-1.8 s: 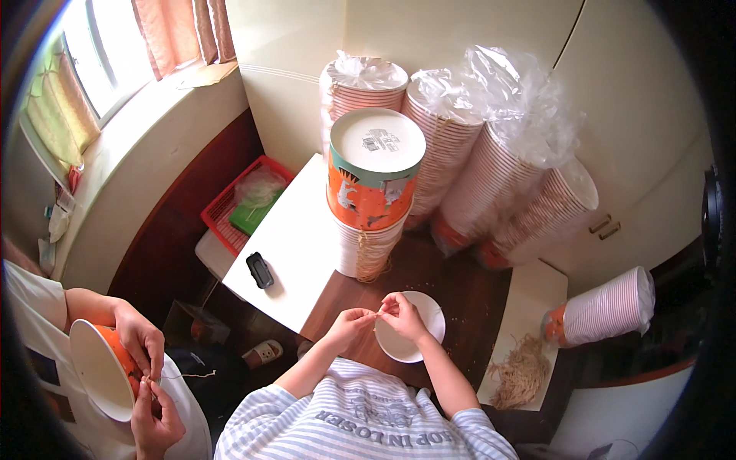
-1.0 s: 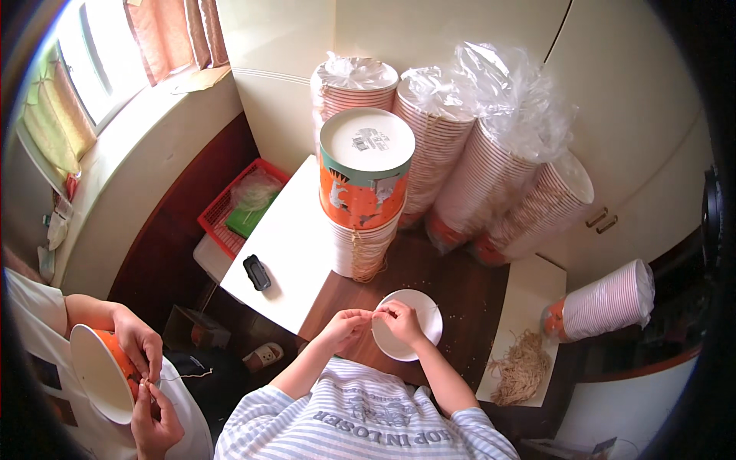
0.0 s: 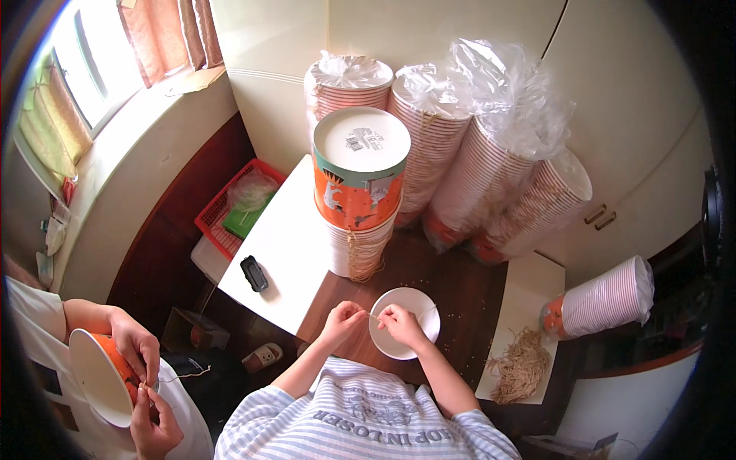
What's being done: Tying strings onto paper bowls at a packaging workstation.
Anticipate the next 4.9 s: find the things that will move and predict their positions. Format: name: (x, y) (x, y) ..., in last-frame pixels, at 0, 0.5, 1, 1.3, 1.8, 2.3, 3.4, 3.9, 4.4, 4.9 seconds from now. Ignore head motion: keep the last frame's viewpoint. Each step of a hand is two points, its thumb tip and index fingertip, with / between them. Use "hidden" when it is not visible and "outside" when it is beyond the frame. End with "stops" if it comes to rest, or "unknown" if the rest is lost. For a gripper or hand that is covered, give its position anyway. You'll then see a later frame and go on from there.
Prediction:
tan twine string: (373, 316) (372, 318) (375, 315) (375, 315) (375, 316) (374, 318) (363, 328) (361, 339) (372, 342) (376, 346)
left hand: (363, 312)/(361, 313) (365, 316)/(363, 314) (371, 317)/(370, 315) (372, 314)/(371, 314) (369, 315)/(372, 316) (365, 311)/(366, 314) (359, 333)/(362, 338) (366, 319)/(367, 326) (375, 323)/(375, 329) (376, 322)/(376, 328)
right hand: (381, 315)/(382, 318) (379, 315)/(380, 319) (385, 310)/(378, 307) (385, 312)/(378, 307) (377, 317)/(376, 312) (378, 318)/(381, 316) (363, 348)/(366, 346) (358, 370)/(358, 369) (371, 370)/(371, 370) (374, 376)/(374, 373)

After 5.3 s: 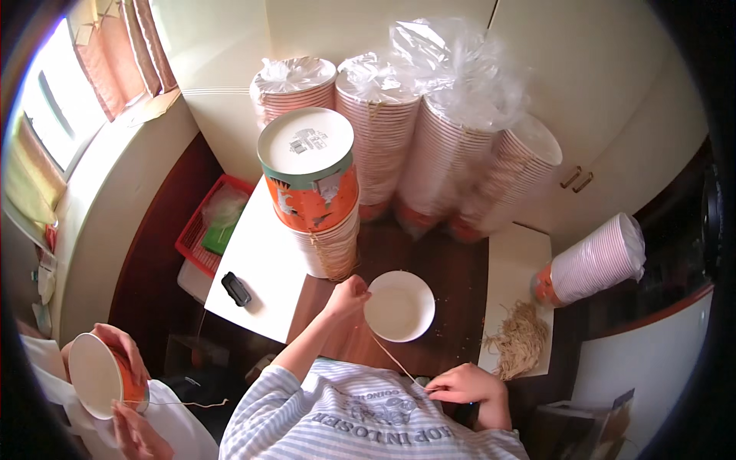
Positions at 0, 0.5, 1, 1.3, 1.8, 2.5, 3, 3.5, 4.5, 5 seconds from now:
orange paper bowl with white inside: (399, 306) (399, 306) (398, 311) (390, 318) (407, 336) (402, 349) (386, 344) (380, 344) (386, 316) (386, 316)
tan twine string: (390, 355) (448, 329) (459, 333) (428, 378) (428, 378) (428, 378) (428, 378) (428, 378) (390, 310) (376, 306)
left hand: (370, 294)/(362, 288) (374, 349)/(372, 344) (366, 314)/(363, 297) (356, 314)/(353, 305) (364, 318)/(366, 316) (372, 314)/(361, 323) (366, 305)/(353, 316) (362, 304)/(358, 306) (355, 317)/(358, 311) (360, 324)/(360, 323)
right hand: (432, 397)/(427, 388) (488, 320)/(484, 316) (473, 299)/(464, 290) (429, 302)/(434, 292) (430, 366)/(450, 304) (426, 384)/(442, 316) (408, 377)/(421, 321) (400, 373)/(413, 319) (425, 289)/(413, 294) (392, 296)/(384, 298)

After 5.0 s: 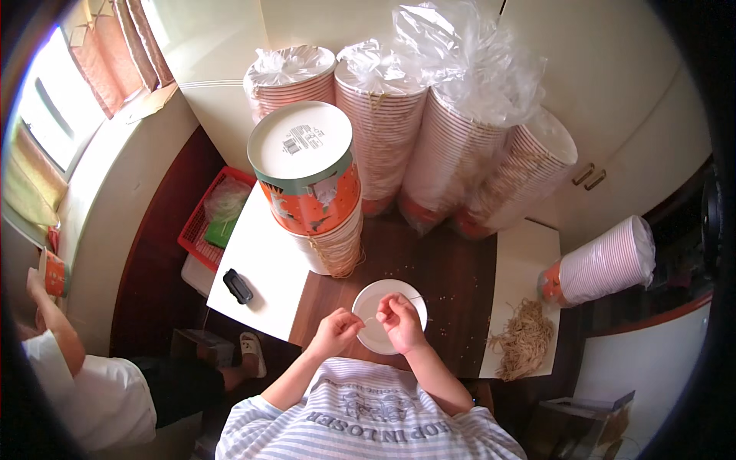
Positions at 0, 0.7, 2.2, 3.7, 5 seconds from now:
tan twine string: (375, 317) (357, 314) stops
left hand: (361, 325)/(361, 324) (346, 312)/(346, 308) (348, 315)/(350, 310) (325, 314)/(327, 317) (352, 309)/(354, 307)
right hand: (394, 298)/(386, 300) (362, 313)/(362, 311) (358, 311)/(360, 310) (368, 310)/(367, 299) (361, 309)/(362, 298)

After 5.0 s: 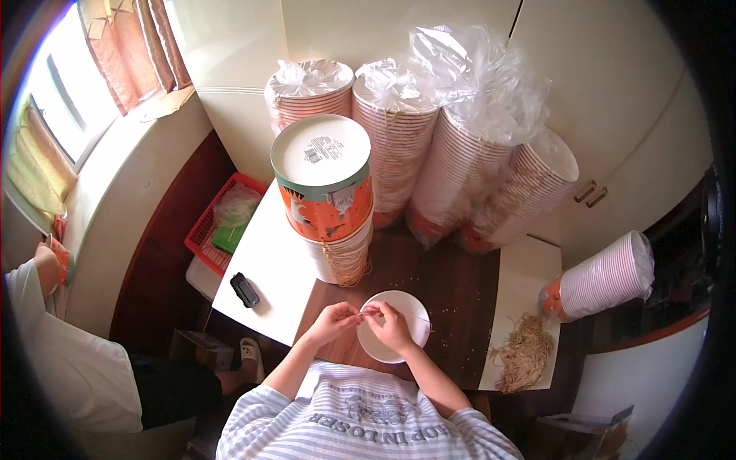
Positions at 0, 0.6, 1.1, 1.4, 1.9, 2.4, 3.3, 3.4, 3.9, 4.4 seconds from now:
tan twine string: (363, 316) (362, 318) (386, 319) (362, 313) (357, 319) stops
left hand: (359, 316)/(360, 315) (350, 311)/(349, 311) (351, 317)/(346, 313) (356, 321)/(347, 311) (349, 314)/(343, 309) (343, 318)/(341, 316) (350, 319)/(351, 312) stops
right hand: (368, 317)/(369, 306) (365, 322)/(365, 315) (352, 331)/(353, 328) (358, 321)/(359, 308) (357, 319)/(357, 315) stops

